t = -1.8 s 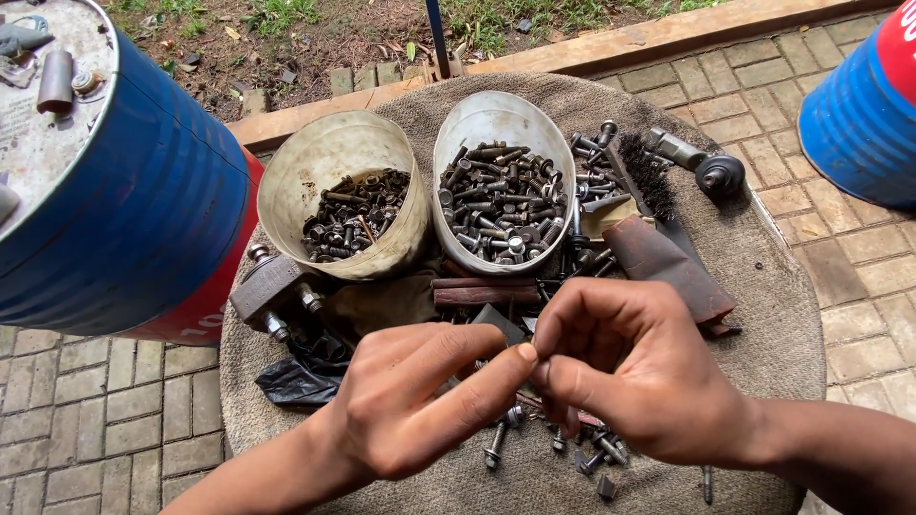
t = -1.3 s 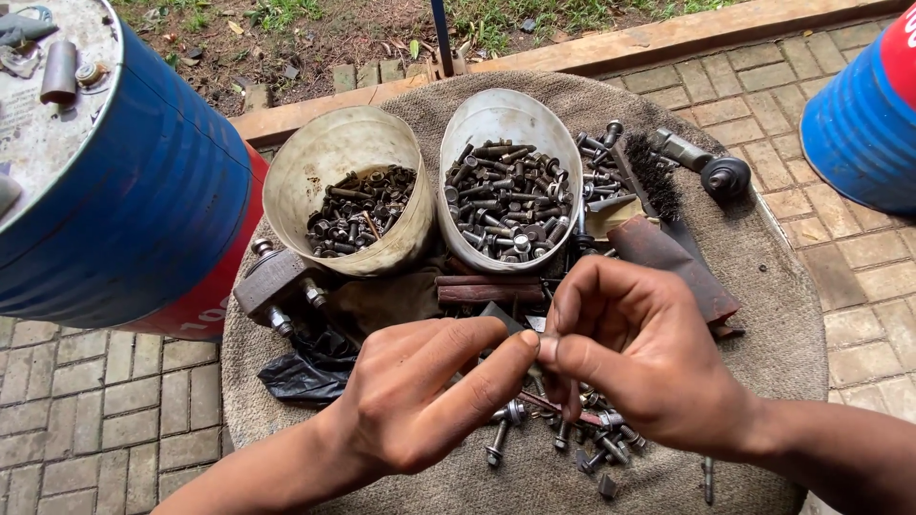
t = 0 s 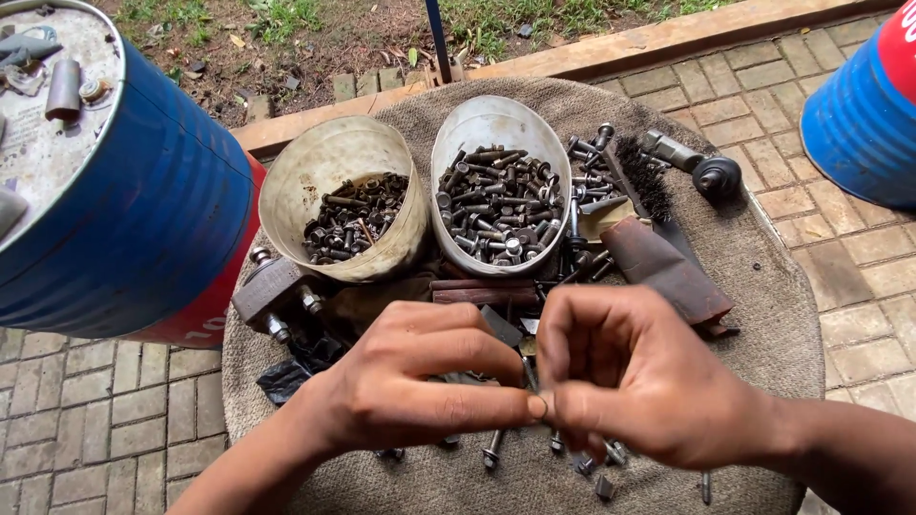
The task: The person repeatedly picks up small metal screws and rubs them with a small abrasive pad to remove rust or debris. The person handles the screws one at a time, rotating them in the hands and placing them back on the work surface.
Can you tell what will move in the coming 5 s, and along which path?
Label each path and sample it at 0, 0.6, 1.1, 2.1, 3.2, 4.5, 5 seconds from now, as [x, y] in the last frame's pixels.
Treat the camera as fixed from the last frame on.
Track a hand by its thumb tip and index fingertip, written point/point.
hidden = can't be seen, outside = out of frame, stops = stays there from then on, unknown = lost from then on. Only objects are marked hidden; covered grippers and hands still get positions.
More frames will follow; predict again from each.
small metal bolt: [541, 401] [544, 411] [526, 381] [533, 346] [476, 308] [489, 321] [494, 325]
left hand: [483, 411]/[541, 405] [488, 407]/[532, 399] [519, 418]/[536, 376] [502, 382]/[515, 345] [465, 304]/[474, 282] [496, 331]/[479, 302] [485, 334]/[481, 320]
right hand: [524, 408]/[560, 379] [524, 446]/[519, 399] [515, 405]/[533, 385] [524, 352]/[566, 332] [474, 382]/[477, 374] [494, 338]/[496, 321] [497, 331]/[495, 309]

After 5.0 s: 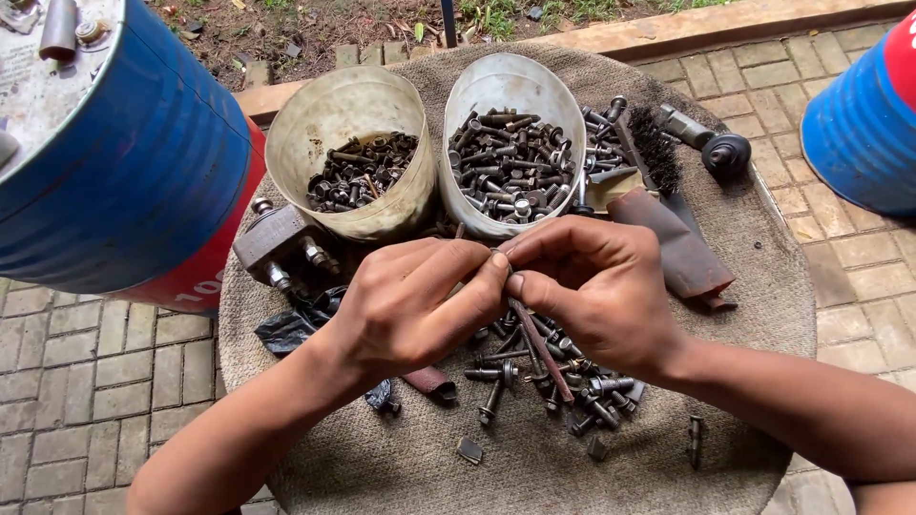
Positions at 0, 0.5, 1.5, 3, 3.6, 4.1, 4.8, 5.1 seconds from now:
small metal bolt: [507, 272] [498, 259] [518, 300] [512, 289] [514, 291] [514, 286] [511, 297] [518, 300]
left hand: [500, 275]/[496, 262] [494, 299]/[497, 275] [489, 342]/[522, 318] [502, 308]/[505, 275] [497, 316]/[504, 278] [504, 308]/[507, 269] [503, 320]/[506, 300] [504, 322]/[506, 311]
right hand: [508, 281]/[506, 260] [514, 272]/[512, 252] [526, 325]/[528, 313] [514, 313]/[510, 283] [517, 306]/[513, 274] [514, 297]/[517, 282] [507, 307]/[509, 305] [510, 307]/[513, 306]

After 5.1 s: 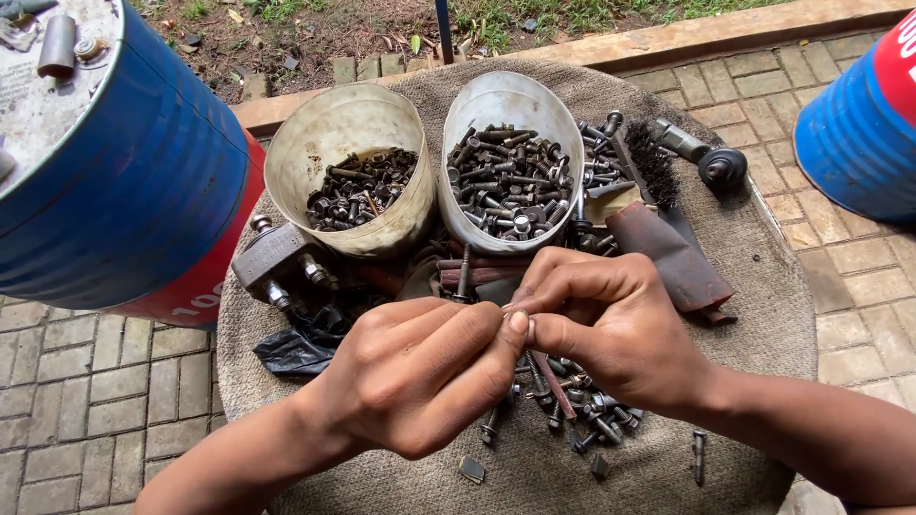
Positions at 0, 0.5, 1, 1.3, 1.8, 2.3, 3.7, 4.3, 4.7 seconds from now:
small metal bolt: [522, 323] [527, 324] [513, 300] [515, 303] [507, 295] [431, 279] [511, 346] [512, 384] [520, 391]
left hand: [509, 349]/[511, 336] [503, 358]/[530, 333] [504, 313]/[506, 292] [497, 308]/[510, 286] [520, 315]/[509, 303] [442, 279]/[416, 265] [528, 355]/[519, 320] [530, 397]/[528, 345] [534, 403]/[510, 357]
right hand: [514, 329]/[516, 327] [519, 317]/[527, 329] [515, 316]/[508, 310] [508, 311]/[501, 306] [502, 305]/[484, 297] [489, 295]/[481, 295] [566, 327]/[555, 302] [553, 332]/[519, 289] [584, 331]/[535, 311]

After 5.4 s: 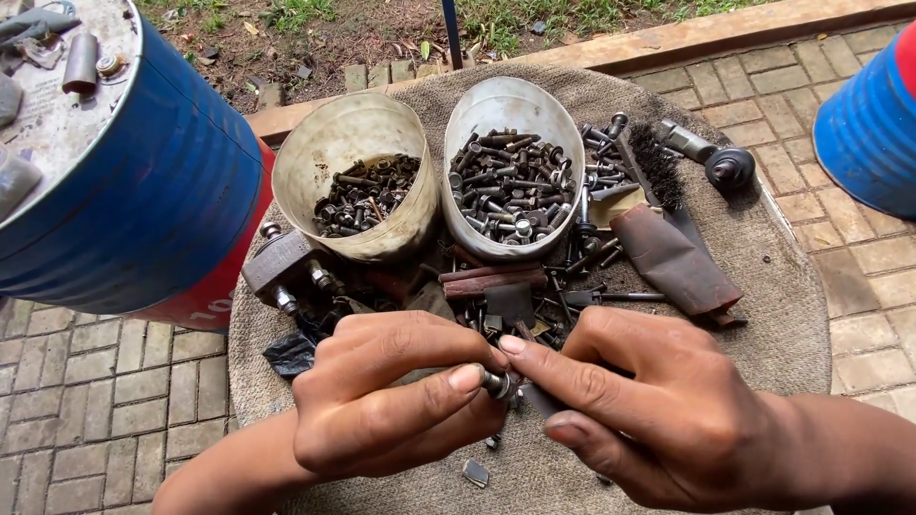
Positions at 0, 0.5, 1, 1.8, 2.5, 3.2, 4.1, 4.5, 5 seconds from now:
small metal bolt: [498, 383] [500, 391] [501, 399] [508, 378] hidden hidden hidden hidden [504, 440]
small gray abrasive pad: [541, 401] [538, 412] [575, 365] [561, 396] [554, 417] [548, 452] [548, 462] [542, 452] [572, 430]
left hand: [508, 401]/[475, 374] [500, 420]/[482, 384] [537, 402]/[493, 363] [512, 368]/[503, 356] [513, 401]/[533, 391] [496, 429]/[527, 417] [498, 437]/[520, 429] [506, 430]/[516, 417] [500, 456]/[514, 414]
right hand: [559, 430]/[519, 339] [559, 452]/[517, 351] [564, 396]/[551, 303] [577, 427]/[538, 342] [591, 420]/[551, 382] [570, 438]/[553, 405] [586, 461]/[543, 414] [561, 428]/[539, 407] [590, 449]/[555, 378]

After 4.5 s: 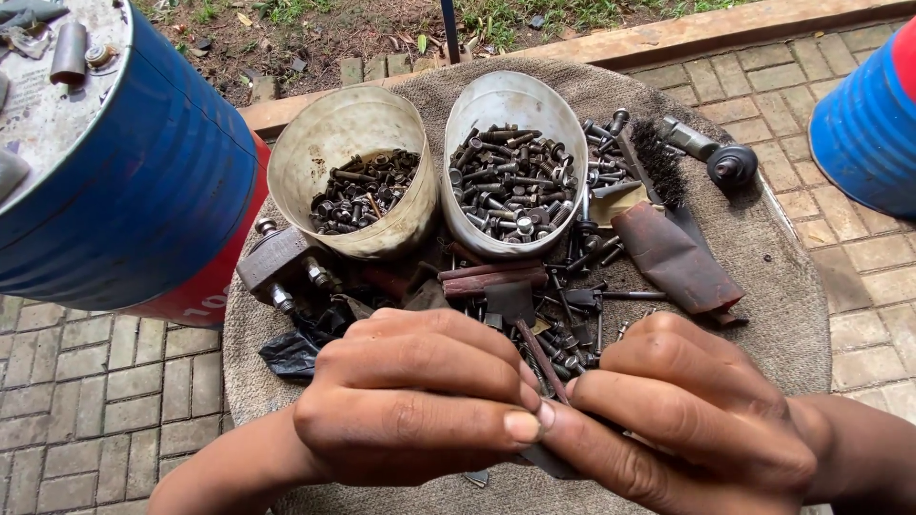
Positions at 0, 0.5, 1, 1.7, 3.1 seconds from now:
small metal bolt: hidden [514, 448] [499, 446] [550, 414] [529, 377]
small gray abrasive pad: [550, 458] [582, 436] [589, 394] [631, 419] [557, 390]
left hand: [517, 438]/[528, 425] [510, 464]/[524, 421] [516, 470]/[508, 414] [545, 415]/[551, 386] [525, 376]/[542, 348]
right hand: [569, 432]/[547, 411] [601, 457]/[564, 383] [608, 411]/[585, 360] [541, 435]/[542, 402] [567, 413]/[521, 338]

